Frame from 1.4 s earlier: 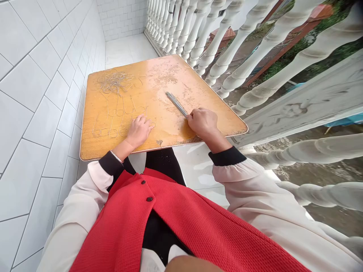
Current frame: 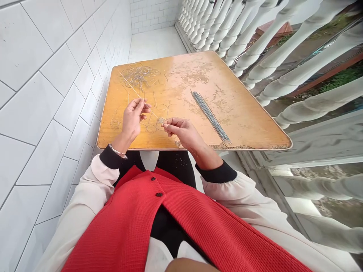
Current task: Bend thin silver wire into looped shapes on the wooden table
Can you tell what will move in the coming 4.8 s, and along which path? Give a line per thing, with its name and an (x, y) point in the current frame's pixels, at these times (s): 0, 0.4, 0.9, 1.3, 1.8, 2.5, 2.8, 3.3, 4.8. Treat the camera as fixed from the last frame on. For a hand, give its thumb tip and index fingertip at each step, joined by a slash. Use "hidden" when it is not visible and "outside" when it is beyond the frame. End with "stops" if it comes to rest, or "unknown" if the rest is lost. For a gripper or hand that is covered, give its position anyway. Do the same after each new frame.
thin silver wire: (144, 101) (159, 113) (156, 117) (153, 118) (146, 110) (149, 111) (147, 111) (152, 117) (153, 118)
left hand: (143, 97)/(145, 102) (143, 104)/(145, 110) (145, 110)/(148, 114) (150, 114)/(151, 119) (145, 114)/(149, 116) (150, 118)/(152, 121) (147, 116)/(149, 120) (152, 116)/(152, 123) (152, 121)/(152, 124)
right hand: (160, 125)/(165, 128) (178, 106)/(177, 114) (173, 105)/(167, 112) (162, 119)/(159, 125) (171, 111)/(164, 115) (167, 115)/(165, 120) (169, 115)/(166, 118) (162, 121)/(166, 128) (158, 126)/(154, 123)

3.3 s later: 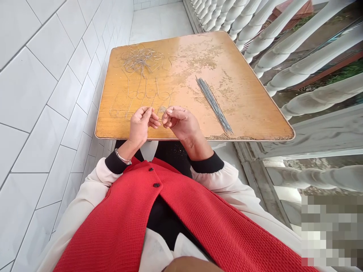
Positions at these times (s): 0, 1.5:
right hand: (163, 108)/(167, 117) (159, 115)/(155, 112)

